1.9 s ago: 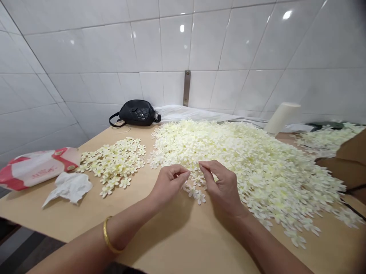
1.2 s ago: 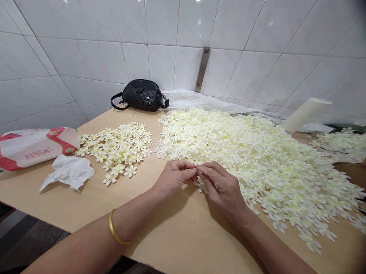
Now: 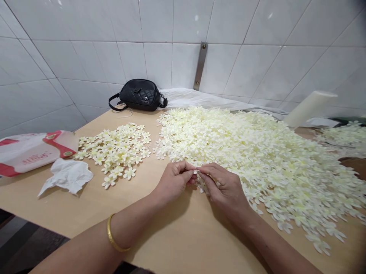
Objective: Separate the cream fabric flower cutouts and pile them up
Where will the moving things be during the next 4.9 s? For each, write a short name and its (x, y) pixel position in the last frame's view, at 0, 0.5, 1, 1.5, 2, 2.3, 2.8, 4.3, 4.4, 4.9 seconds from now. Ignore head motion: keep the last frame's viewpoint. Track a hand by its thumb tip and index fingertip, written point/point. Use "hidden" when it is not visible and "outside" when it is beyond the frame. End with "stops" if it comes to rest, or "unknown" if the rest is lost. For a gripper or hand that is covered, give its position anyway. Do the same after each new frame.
cream fabric flower cutout stack: (196, 173) (194, 166) (187, 165) (190, 166) (195, 169) (194, 171) (193, 171) hidden hidden (211, 162)
left hand: (201, 173)/(198, 175) (192, 168)/(190, 173) (190, 163)/(186, 168) (193, 167)/(191, 170) (200, 171)/(197, 174) (198, 174)/(196, 174) (196, 172)/(194, 173) (222, 127)/(223, 126) (227, 133)/(225, 138) (216, 165)/(210, 171)
right hand: (204, 175)/(194, 173) (222, 159)/(218, 158) (229, 140)/(223, 132) (197, 171)/(187, 170) (201, 171)/(191, 170) (200, 172)/(190, 171) (196, 172)/(189, 170) (253, 152)/(245, 151) (255, 152)/(246, 149) (226, 167)/(216, 161)

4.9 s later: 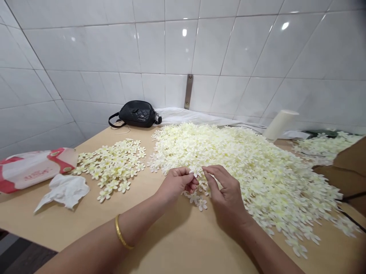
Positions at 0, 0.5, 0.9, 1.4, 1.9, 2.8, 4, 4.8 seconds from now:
cream fabric flower cutout stack: (196, 172) (197, 180) (197, 175) (198, 184) hidden hidden hidden hidden
left hand: (199, 174)/(195, 180) (199, 182)/(198, 184) (197, 175)/(193, 180) (199, 182)/(194, 185) (214, 141)/(210, 145) (182, 188)/(181, 195) (190, 135)/(191, 139) (110, 207)/(115, 213)
right hand: (208, 177)/(200, 171) (199, 178)/(202, 185) (211, 169)/(210, 178) (203, 181)/(200, 186) (211, 175)/(207, 179) (202, 200)/(201, 209) (229, 128)/(224, 131) (144, 168)/(138, 166)

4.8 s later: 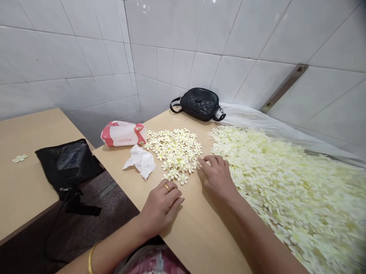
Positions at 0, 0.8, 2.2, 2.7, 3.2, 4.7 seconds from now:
crumpled white tissue: (141, 161) (141, 161) (141, 161) (137, 163) (208, 173) (209, 226)
cream fabric flower cutout stack: hidden (212, 206) (215, 216) hidden hidden (192, 220)
left hand: (181, 198)/(182, 204) (208, 229)/(216, 223) (214, 230)/(216, 230) unknown
right hand: (206, 169)/(198, 163) (239, 239)/(226, 219) (246, 237)/(232, 222) (148, 169)/(132, 164) (217, 192)/(202, 184) (227, 243)/(213, 227)

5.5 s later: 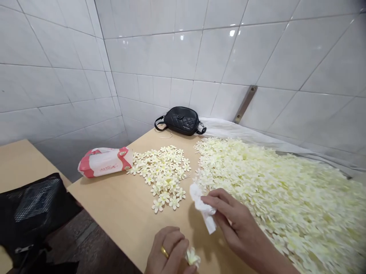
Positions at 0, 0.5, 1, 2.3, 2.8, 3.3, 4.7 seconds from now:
crumpled white tissue: (202, 207) (193, 145) stops
cream fabric flower cutout stack: (193, 258) hidden hidden (260, 229) (258, 221) (253, 214) (250, 219)
right hand: (218, 209)/(202, 203) (196, 144)/(190, 141) (221, 186)/(212, 184) (262, 232)/(260, 234) (266, 225)/(260, 226) (260, 223)/(253, 215) (251, 229)/(247, 236)

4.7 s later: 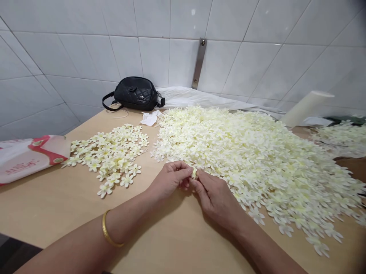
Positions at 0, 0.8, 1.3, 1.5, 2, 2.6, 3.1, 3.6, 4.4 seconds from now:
cream fabric flower cutout stack: (194, 173) (202, 174) (202, 179) (197, 174) (202, 178) (195, 174) stops
left hand: (196, 170)/(191, 176) (193, 166)/(191, 172) (202, 175)/(198, 180) (197, 171)/(193, 178) (203, 180)/(196, 184) (194, 170)/(188, 171) (194, 170)/(190, 174) (197, 167)/(192, 178) (197, 172)/(193, 177)
right hand: (194, 181)/(193, 188) (203, 175)/(209, 190) (205, 167)/(207, 194) (198, 171)/(200, 182) (204, 166)/(203, 182) (200, 172)/(207, 188) (199, 175)/(198, 181) (201, 173)/(201, 183) (202, 170)/(202, 181)

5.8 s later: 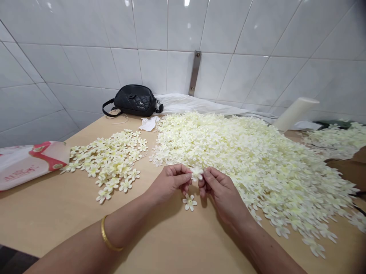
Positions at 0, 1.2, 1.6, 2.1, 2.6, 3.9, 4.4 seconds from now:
cream fabric flower cutout stack: (197, 173) (194, 174) (193, 173) (194, 171) (191, 175) (195, 180) (195, 182)
left hand: (195, 175)/(191, 178) (193, 172)/(189, 176) (191, 177)/(193, 179) (193, 174)/(191, 178) (193, 171)/(188, 182) (200, 182)/(199, 190) (200, 184)/(199, 192)
right hand: (204, 170)/(201, 181) (200, 175)/(199, 184) (203, 171)/(197, 175) (203, 172)/(198, 174) (196, 179)/(193, 177) (201, 181)/(194, 185) (203, 182)/(195, 190)

